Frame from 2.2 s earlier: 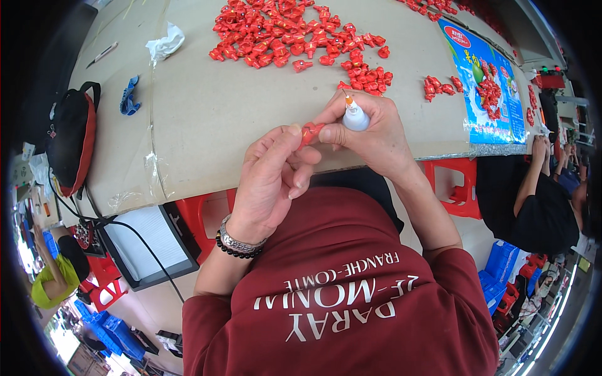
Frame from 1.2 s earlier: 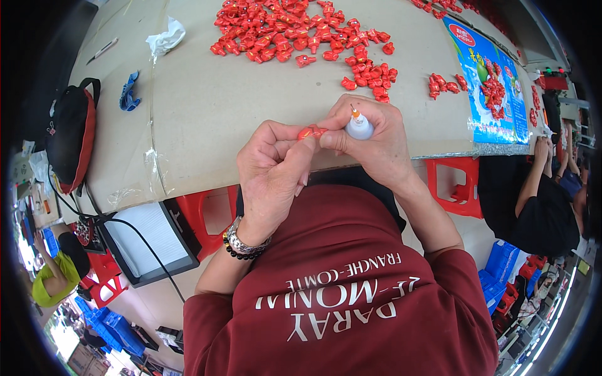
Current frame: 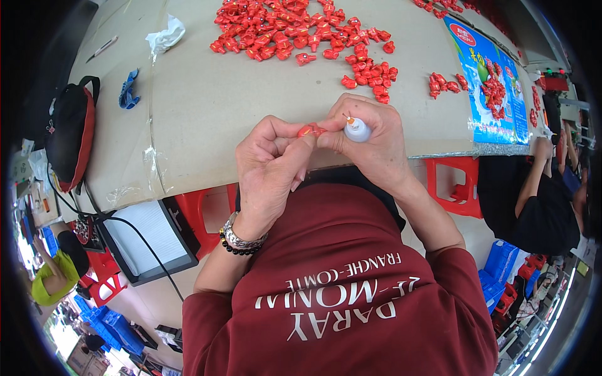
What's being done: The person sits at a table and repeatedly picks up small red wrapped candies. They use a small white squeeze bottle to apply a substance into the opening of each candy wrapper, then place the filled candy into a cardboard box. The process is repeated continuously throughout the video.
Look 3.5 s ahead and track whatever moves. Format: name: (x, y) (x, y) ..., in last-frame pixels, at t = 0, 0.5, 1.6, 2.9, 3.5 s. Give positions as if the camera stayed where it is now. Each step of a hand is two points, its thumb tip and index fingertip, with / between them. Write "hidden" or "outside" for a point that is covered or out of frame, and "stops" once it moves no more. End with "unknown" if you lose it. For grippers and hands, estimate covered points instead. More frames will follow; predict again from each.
small white squeeze bottle: (357, 129) (366, 128) (395, 117) (471, 125) (410, 187)
long red candy-like piece with gold marks: (310, 131) (314, 131) (337, 109) (433, 110) (433, 110)
left hand: (307, 139)/(305, 134) (314, 137)/(309, 132) (312, 147)/(301, 140) (308, 157)/(308, 146) (306, 151)/(300, 143)
right hand: (317, 141)/(330, 130) (325, 138)/(336, 128) (354, 118)/(360, 107) (452, 115)/(456, 106) (395, 181)/(398, 185)

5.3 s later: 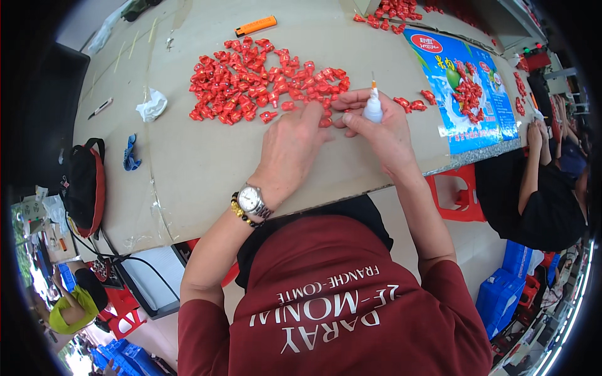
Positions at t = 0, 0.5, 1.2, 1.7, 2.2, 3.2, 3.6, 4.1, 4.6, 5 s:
small white squeeze bottle: (373, 108) (381, 125) (372, 137) (367, 143) (369, 141) (379, 145) (379, 144) (378, 138) (364, 139) (361, 135)
heap of red candy-like pieces: (240, 82) (240, 82) (240, 82) (242, 77) (236, 95) (235, 100) stops
left hand: (324, 134)/(317, 121) (270, 123)/(266, 113) (282, 133)/(285, 124) (251, 84)/(236, 53) (260, 130)/(246, 87) (220, 97)/(220, 88) (204, 93)/(200, 87) (262, 140)/(256, 128) (294, 161)/(292, 149) (288, 158)/(283, 144)
right hand: (350, 117)/(346, 100) (352, 131)/(349, 116) (342, 146)/(342, 127) (338, 153)/(339, 134) (339, 152)/(339, 132) (350, 151)/(351, 135) (351, 153)/(351, 135) (351, 148)/(350, 128) (352, 154)/(358, 115) (350, 151)/(359, 114)

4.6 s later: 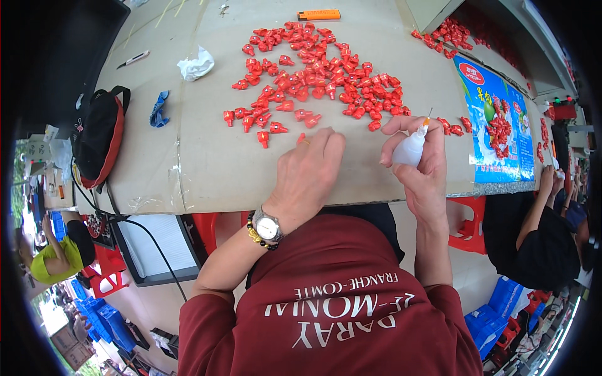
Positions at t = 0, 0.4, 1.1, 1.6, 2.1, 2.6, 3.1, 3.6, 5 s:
small white squeeze bottle: (410, 149) (409, 144) (400, 147) (408, 153) (408, 166) (397, 174) (395, 175) stops
small red candy-like piece: hidden hidden (326, 141) (324, 151) (332, 155) (334, 156) (332, 157) (329, 159) (323, 155)
left hand: (334, 154)/(335, 142) (328, 151)/(328, 136) (316, 137)/(325, 134) (304, 152)/(328, 149) (316, 156)/(333, 152) (322, 153)/(337, 153) (320, 154)/(334, 152) (321, 156)/(330, 148) (318, 157)/(321, 146)
right hand: (396, 160)/(409, 124) (395, 156)/(411, 124) (390, 160)/(397, 127) (406, 164)/(420, 139) (403, 179)/(422, 155) (381, 185)/(404, 166) (378, 187)/(403, 167) (385, 189)/(404, 168) (378, 187)/(399, 168)

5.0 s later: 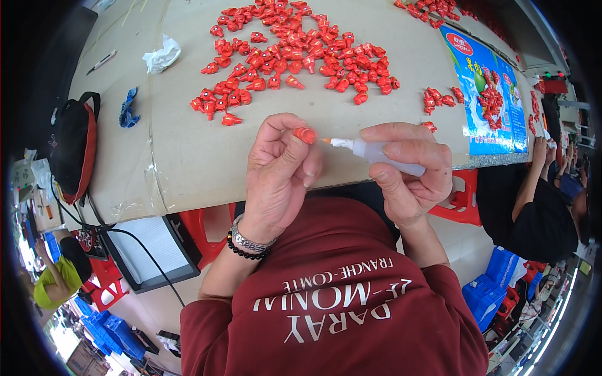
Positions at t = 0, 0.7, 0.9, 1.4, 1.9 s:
small white squeeze bottle: (386, 154) (384, 151) (383, 151) (382, 148) (425, 106)
left hand: (300, 138)/(301, 125) (293, 131)/(307, 131) (293, 130)/(306, 132) (290, 130)/(304, 135) (287, 133)/(299, 133)
right hand: (370, 166)/(393, 144) (367, 163)/(391, 141) (369, 163)/(392, 141) (364, 158)/(388, 136) (419, 120)/(435, 93)

